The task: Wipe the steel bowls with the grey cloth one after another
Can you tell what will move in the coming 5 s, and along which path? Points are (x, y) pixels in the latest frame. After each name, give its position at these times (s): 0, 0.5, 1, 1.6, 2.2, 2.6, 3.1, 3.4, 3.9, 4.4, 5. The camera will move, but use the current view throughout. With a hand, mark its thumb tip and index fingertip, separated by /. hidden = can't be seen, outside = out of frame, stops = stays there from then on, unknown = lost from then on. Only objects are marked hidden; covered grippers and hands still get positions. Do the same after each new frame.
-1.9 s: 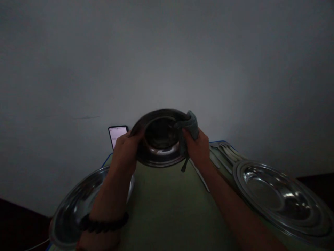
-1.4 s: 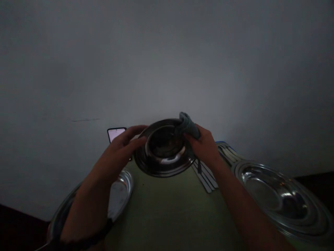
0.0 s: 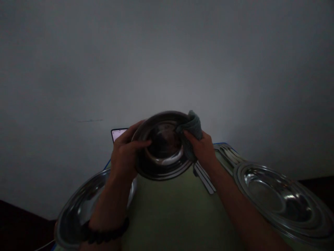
small steel bowl: (163, 145) (162, 150) (163, 132) (163, 161) (165, 135) (165, 148) (166, 136) (166, 133) (164, 135) (161, 130) (164, 159)
grey cloth: (192, 131) (186, 132) (184, 140) (185, 132) (184, 143) (188, 135) (181, 145) (185, 138) (187, 137) (181, 143) (188, 123)
left hand: (153, 141)/(147, 123) (148, 136)/(152, 123) (145, 128)/(143, 120) (155, 142)/(163, 131) (150, 135)/(146, 125) (151, 137)/(153, 136) (148, 134)/(146, 129) (149, 133)/(148, 135) (144, 127)/(152, 127) (144, 135)/(144, 133) (150, 131)/(160, 122)
right hand: (183, 132)/(183, 134) (180, 137)/(181, 134) (181, 135)/(178, 137) (178, 140)/(179, 138) (177, 143)/(178, 140) (184, 142)/(184, 136) (179, 142)/(179, 141) (180, 142)/(183, 135) (188, 130)/(183, 133) (177, 140)/(179, 134) (181, 133)/(183, 134)

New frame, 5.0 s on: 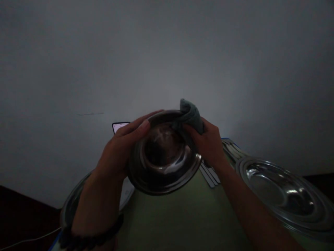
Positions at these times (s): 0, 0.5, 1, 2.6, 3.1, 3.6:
small steel bowl: (165, 152) (165, 124) (165, 154) (142, 123) (192, 130) hidden
grey cloth: (190, 116) (181, 139) (189, 125) (192, 130) (188, 118) (145, 142)
left hand: (151, 122)/(161, 114) (149, 124)/(140, 108) (153, 131)/(162, 125) (127, 114)/(124, 105) (173, 125)/(175, 110) unknown
right hand: (183, 126)/(185, 127) (177, 135)/(177, 132) (186, 133)/(186, 132) (198, 120)/(182, 116) (176, 134)/(182, 113) (151, 157)/(135, 137)

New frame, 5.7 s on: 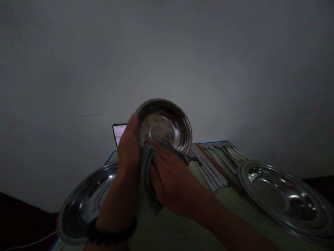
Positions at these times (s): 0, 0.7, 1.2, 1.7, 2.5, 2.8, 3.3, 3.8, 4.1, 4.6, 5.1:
small steel bowl: (163, 130) (161, 126) (159, 123) (177, 129) (188, 115) (170, 133) (174, 137) (165, 131) (163, 164) (178, 111) (174, 133)
grey cloth: (150, 171) (156, 153) (175, 137) (187, 138) (186, 142) (185, 144) (191, 137) (182, 142) (180, 145) (180, 141) (182, 144)
right hand: (148, 165)/(141, 151) (150, 158)/(146, 148) (177, 140)/(178, 128) (184, 137)/(190, 132) unknown

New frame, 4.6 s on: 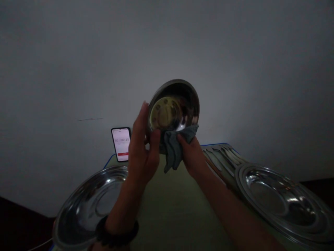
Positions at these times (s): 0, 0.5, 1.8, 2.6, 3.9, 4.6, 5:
small steel bowl: (173, 116) (170, 138) (165, 158) (168, 161) (169, 138) (176, 142) (186, 145)
grey cloth: (176, 144) (179, 148) (183, 149) (188, 149) (187, 145) (190, 137) (177, 138)
left hand: (164, 136)/(141, 101) (165, 138)/(162, 113) (163, 151)/(166, 125) (161, 144)/(168, 129) (149, 127)/(158, 119) (161, 134)/(165, 119) (161, 132)/(171, 123)
right hand: (179, 133)/(179, 130) (179, 138)/(180, 136) (179, 137)/(184, 139) (181, 138)/(185, 138) (188, 127)/(193, 126) (170, 142)/(174, 130) (176, 138)/(169, 125)

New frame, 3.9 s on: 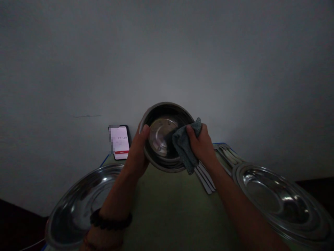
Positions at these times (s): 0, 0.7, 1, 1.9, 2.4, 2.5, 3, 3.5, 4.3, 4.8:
small steel bowl: (168, 137) (175, 140) (185, 144) (178, 147) (174, 149) (175, 149) (165, 145) (147, 133) (173, 152) (177, 148)
grey cloth: (186, 144) (189, 136) (176, 137) (150, 151) (179, 133) (177, 136) (150, 166) (135, 162) (180, 137) (154, 148)
left hand: (148, 125)/(157, 117) (160, 132)/(165, 117) (160, 131)/(170, 122) unknown
right hand: (188, 127)/(192, 125) (169, 141)/(173, 129) (175, 137)/(168, 124) (150, 160)/(147, 164) (164, 144)/(167, 127) (161, 142)/(163, 126) (152, 156)/(140, 141) (137, 176)/(131, 154) (174, 144)/(175, 126) (149, 163)/(143, 137)

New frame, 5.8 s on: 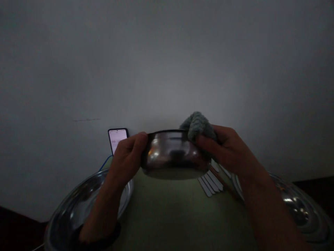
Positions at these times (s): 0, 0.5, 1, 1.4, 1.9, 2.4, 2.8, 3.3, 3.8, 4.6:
small steel bowl: (175, 153) (173, 173) (161, 148) (161, 174) (169, 151) (151, 136) (171, 172) (176, 163) (157, 172) (155, 142)
grey cloth: (198, 127) (181, 139) (204, 119) (161, 143) (187, 127) (170, 137) (163, 138) (208, 117) (221, 119) (189, 147)
left hand: (147, 129)/(149, 153) (164, 143)/(163, 158) (139, 128)/(143, 140) (158, 132)/(166, 145) (153, 126)/(152, 149) (128, 136)/(138, 127) (156, 132)/(171, 143) (166, 135)/(162, 160) (142, 136)/(138, 158) unknown
right hand: (193, 139)/(194, 148) (178, 149)/(178, 155) (206, 115)/(198, 120) (159, 151)/(161, 126) (190, 127)/(179, 117) (170, 145)/(176, 121) (167, 145)/(161, 127) (224, 111)/(206, 117) (232, 114)/(210, 114) (186, 132)/(177, 137)

